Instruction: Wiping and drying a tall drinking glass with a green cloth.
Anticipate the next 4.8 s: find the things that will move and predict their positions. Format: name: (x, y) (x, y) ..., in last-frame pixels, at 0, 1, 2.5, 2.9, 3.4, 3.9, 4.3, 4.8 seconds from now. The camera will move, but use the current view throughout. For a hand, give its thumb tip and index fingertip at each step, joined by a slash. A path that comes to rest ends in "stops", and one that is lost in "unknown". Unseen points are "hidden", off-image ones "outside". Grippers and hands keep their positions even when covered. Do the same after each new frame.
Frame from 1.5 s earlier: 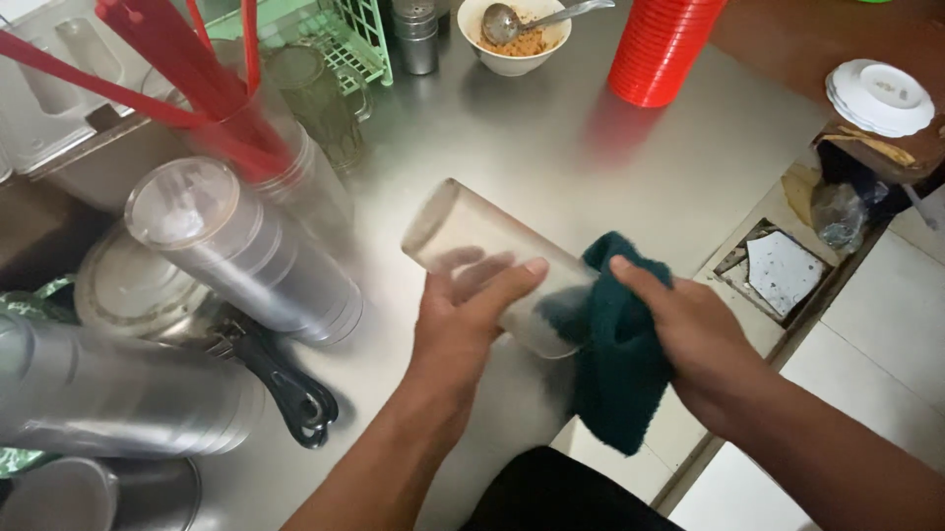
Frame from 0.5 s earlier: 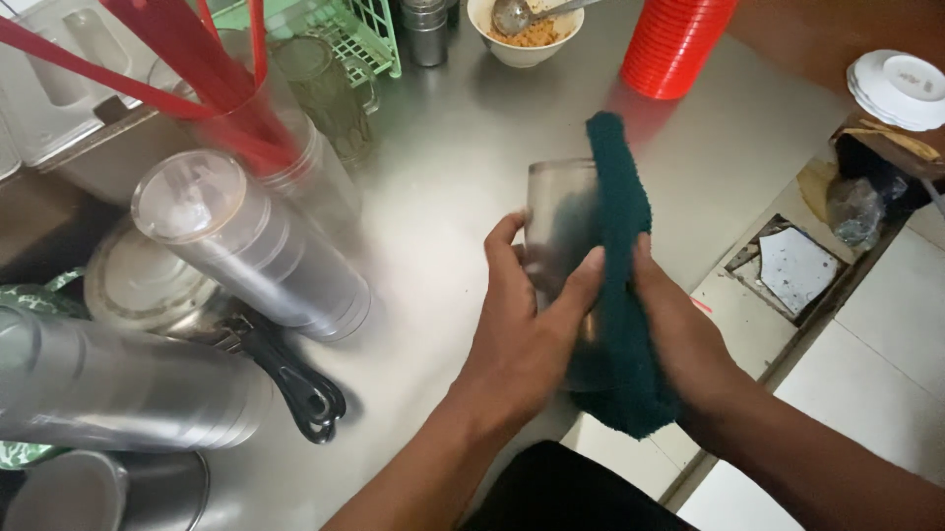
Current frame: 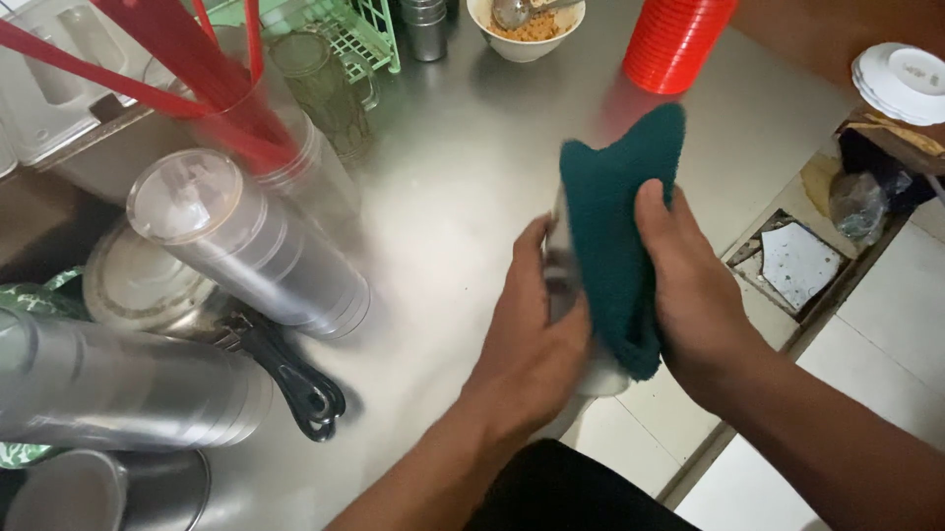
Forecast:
tall clear drinking glass: (588, 288) (595, 245) (590, 297) (590, 303) (598, 323) (612, 307) (624, 294) (647, 292)
dark green cloth: (617, 236) (648, 249) (641, 254) (651, 325) (654, 264) (661, 274) (682, 258) (699, 241)
left hand: (605, 278)/(546, 223) (617, 218)/(550, 162) (592, 396)/(567, 324) (574, 370)/(556, 280) (610, 369)/(565, 315) (629, 349)/(573, 304) (651, 317)/(594, 306) (637, 262)/(637, 312)
right hand: (662, 179)/(630, 177) (685, 208)/(633, 222) (622, 226)/(622, 215) (629, 231)/(621, 269) (644, 212)/(627, 216) (647, 211)/(615, 219) (672, 194)/(648, 204) (713, 161)/(653, 174)

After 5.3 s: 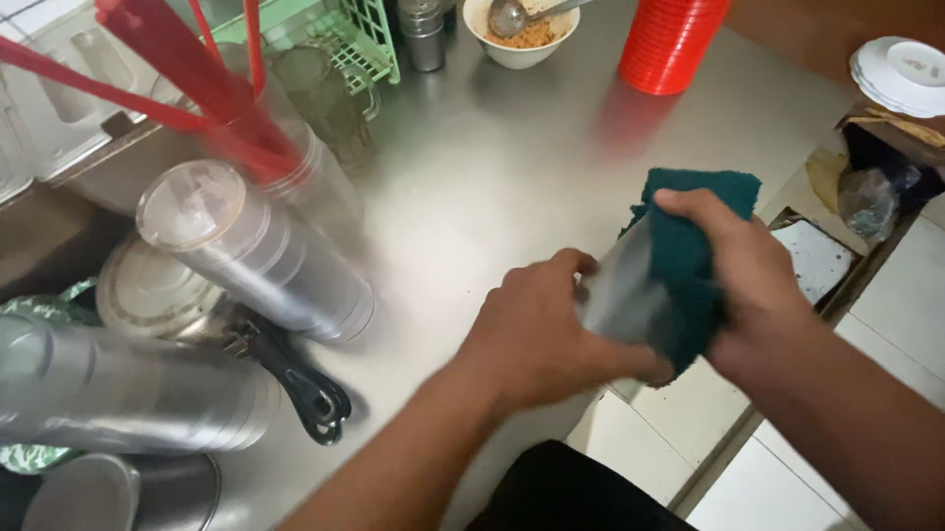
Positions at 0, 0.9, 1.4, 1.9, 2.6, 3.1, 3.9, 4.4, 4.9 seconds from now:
tall clear drinking glass: (638, 299) (644, 301) (637, 297) (638, 305) (632, 337) (584, 278) (617, 295) (620, 275) (611, 292)
dark green cloth: (685, 265) (699, 254) (688, 259) (695, 253) (690, 271) (703, 269) (656, 303) (656, 306) (666, 279)
left hand: (655, 379)/(585, 279) (661, 354)/(589, 271) (647, 385)/(587, 253) (648, 343)/(612, 298) (647, 372)/(618, 299) (590, 303)/(547, 256) (629, 275)/(571, 259) (656, 257)/(584, 227) (653, 305)/(579, 210)
right hand: (670, 198)/(674, 200) (685, 185)/(659, 207) (670, 196)/(668, 199) (691, 188)/(651, 193) (680, 214)/(651, 216) (800, 176)/(725, 199) (697, 202)/(624, 230) (717, 191)/(618, 207) (729, 196)/(615, 201)

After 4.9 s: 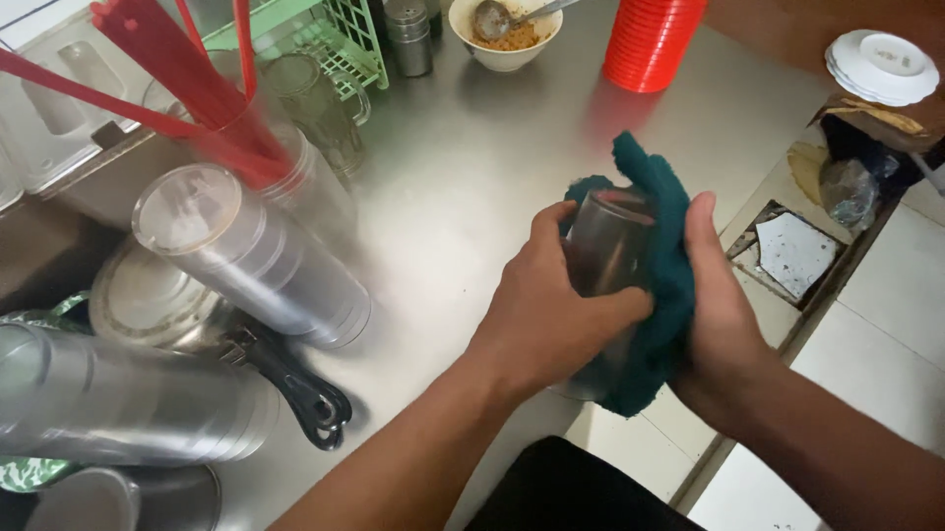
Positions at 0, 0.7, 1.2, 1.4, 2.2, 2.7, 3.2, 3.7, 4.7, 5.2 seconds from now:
tall clear drinking glass: (602, 292) (629, 267) (598, 298) (614, 263) (608, 281) (593, 315) (583, 281) (585, 286) (572, 274) (572, 279)
dark green cloth: (656, 277) (684, 271) (649, 244) (651, 282) (647, 279) (638, 279) (603, 289) (636, 310) (626, 314) (615, 305)
left hand: (644, 303)/(567, 212) (665, 266)/(593, 180) (631, 245)/(573, 209) (656, 205)/(579, 189) (626, 201)/(584, 215) (600, 259)/(548, 254) (561, 192)/(539, 203) (624, 248)/(540, 244) (580, 227)/(523, 247) (593, 239)/(527, 253)
right hand: (712, 193)/(603, 201) (714, 209)/(633, 191) (728, 160)/(612, 173) (693, 214)/(620, 210) (712, 189)/(640, 215) (663, 183)/(594, 220) (638, 221)/(573, 246) (653, 235)/(602, 250) (626, 243)/(601, 261) (631, 232)/(594, 260)

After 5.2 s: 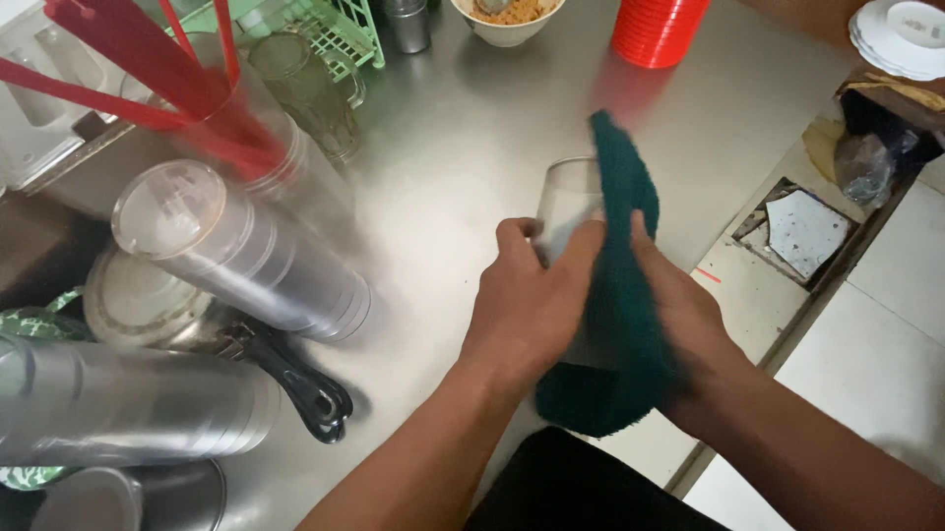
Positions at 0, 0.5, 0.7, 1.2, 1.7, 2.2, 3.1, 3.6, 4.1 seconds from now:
tall clear drinking glass: (579, 265) (581, 260) (580, 270) (580, 279) (595, 293) (613, 279) (618, 257) (619, 265) (615, 268)
dark green cloth: (623, 292) (634, 304) (621, 293) (614, 294) (628, 298) (658, 278) (657, 277) (661, 279) (663, 282)
left hand: (601, 224)/(531, 239) (583, 202)/(524, 234) (597, 216)/(536, 241) (581, 225)/(545, 278) (593, 236)/(560, 269) (635, 210)/(571, 248) (638, 202)/(566, 226) (635, 215)/(565, 238) (638, 220)/(588, 268)
right hand: (641, 216)/(601, 245) (639, 222)/(611, 240) (644, 211)/(593, 245) (632, 220)/(588, 240) (632, 213)/(607, 245) (669, 194)/(633, 231) (689, 184)/(625, 224) (678, 189)/(638, 226) (670, 190)/(632, 225)

